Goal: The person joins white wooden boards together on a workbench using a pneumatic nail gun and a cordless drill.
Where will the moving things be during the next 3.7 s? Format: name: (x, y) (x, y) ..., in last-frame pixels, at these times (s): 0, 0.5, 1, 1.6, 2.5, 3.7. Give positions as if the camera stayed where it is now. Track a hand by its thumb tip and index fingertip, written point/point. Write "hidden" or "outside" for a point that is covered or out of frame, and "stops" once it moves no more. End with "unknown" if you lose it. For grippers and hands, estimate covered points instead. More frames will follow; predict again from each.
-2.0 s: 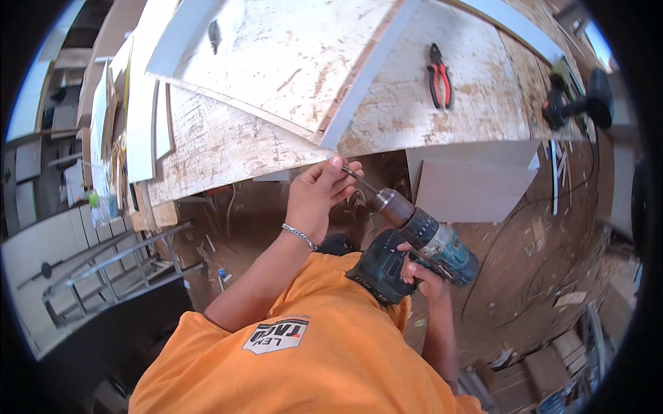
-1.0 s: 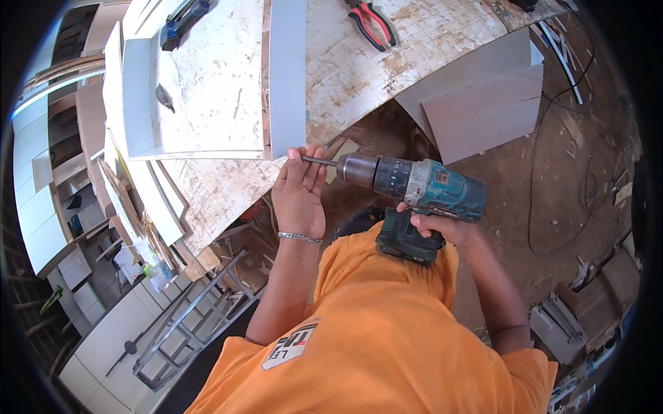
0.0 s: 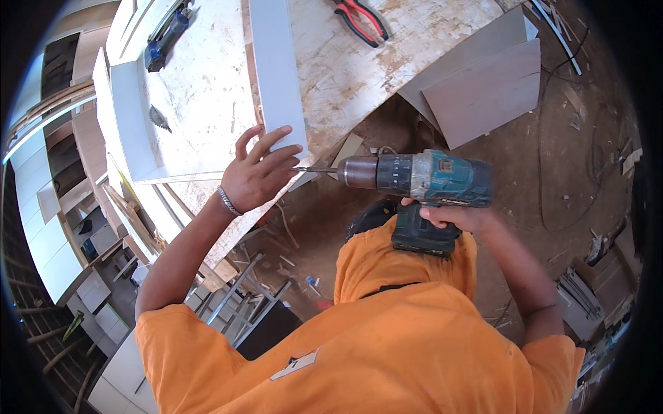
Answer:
teal cordless drill: (430, 178) (434, 187) (429, 189) (428, 200) (440, 197) (426, 197)
white wooden board frame: (276, 78) (278, 79) (276, 79) (277, 79) (284, 89) (287, 95)
left hand: (288, 173)/(291, 167) (289, 173)/(290, 169) (284, 173)/(289, 167) (292, 175)/(297, 158) (274, 178)/(274, 160) (272, 181)/(272, 162)
right hand: (421, 214)/(413, 206) (420, 218)/(423, 219) (416, 219)/(421, 218) (417, 228)/(410, 211) (426, 230)/(423, 201) (413, 234)/(404, 195)

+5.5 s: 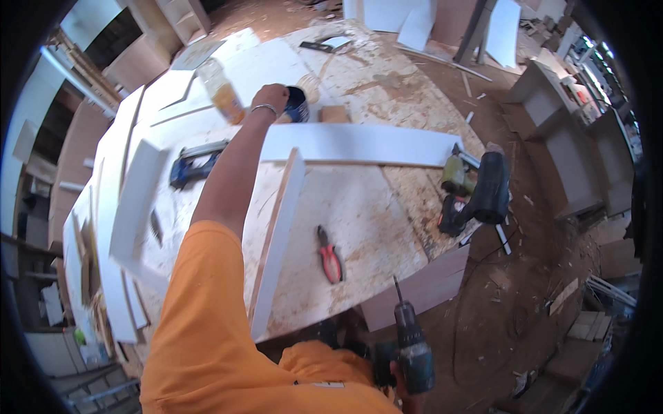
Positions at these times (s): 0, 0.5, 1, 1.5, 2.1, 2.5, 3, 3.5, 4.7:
teal cordless drill: (412, 352) (395, 331) (394, 319) (402, 353) (368, 388) (353, 376) (341, 360) (343, 355) (343, 392)
white wooden board frame: (276, 238) (276, 238) (276, 238) (276, 238) (276, 238) (276, 238) (276, 238) (276, 238) (267, 289)
small dark screw: hidden hidden hidden (297, 224) (266, 353) (273, 339) (267, 328) (271, 330) hidden
left hand: (283, 101)/(280, 101) (289, 111)/(289, 110) (290, 95)/(290, 94) (294, 228)/(296, 215) (264, 353)/(269, 350) (275, 339)/(278, 338) (268, 329)/(269, 326) (247, 349)/(237, 333) (245, 336)/(249, 321)
right hand: (389, 363)/(399, 352) (388, 309)/(397, 304) (380, 299)/(388, 292) (374, 364)/(377, 351) (347, 402)/(347, 390) (338, 392)/(334, 386) (330, 379)/(327, 376) (332, 375)/(329, 373) (333, 401)/(331, 393)

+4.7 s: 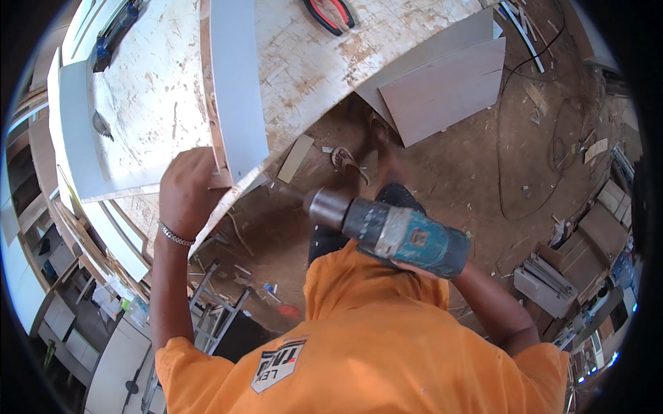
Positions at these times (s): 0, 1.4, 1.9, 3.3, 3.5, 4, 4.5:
teal cordless drill: (402, 234) (447, 259) (458, 257) (412, 171) stops
small dark screw: hidden hidden (394, 167) (270, 158) (268, 159) (266, 157) (265, 164)
left hand: (225, 181)/(218, 151) (376, 153)/(376, 150) (390, 161)/(394, 159) (275, 158)/(277, 152) (273, 159)/(277, 153) (266, 158)/(274, 153) (264, 160)/(272, 157)
right hand: (391, 252)/(385, 238) (428, 260)/(432, 256) (432, 265)/(440, 249) (403, 211)/(395, 210) (402, 210)/(393, 210) (401, 206)/(402, 211) (398, 209)/(395, 213)

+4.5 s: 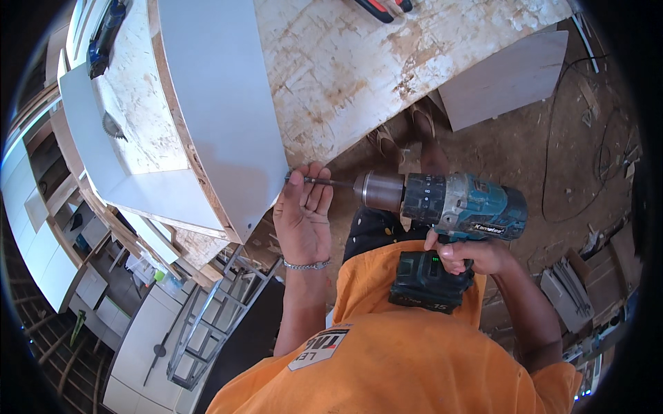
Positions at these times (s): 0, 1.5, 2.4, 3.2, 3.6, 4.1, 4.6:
white wooden board frame: (220, 101) (220, 101) (221, 109) (217, 109) (217, 111) (220, 113) (231, 112)
left hand: (290, 178)/(300, 168) (286, 202)/(287, 195) (232, 222)/(234, 214) (229, 224)/(231, 214) (228, 225)/(230, 214) (236, 224)/(236, 215) (248, 229)/(248, 217)

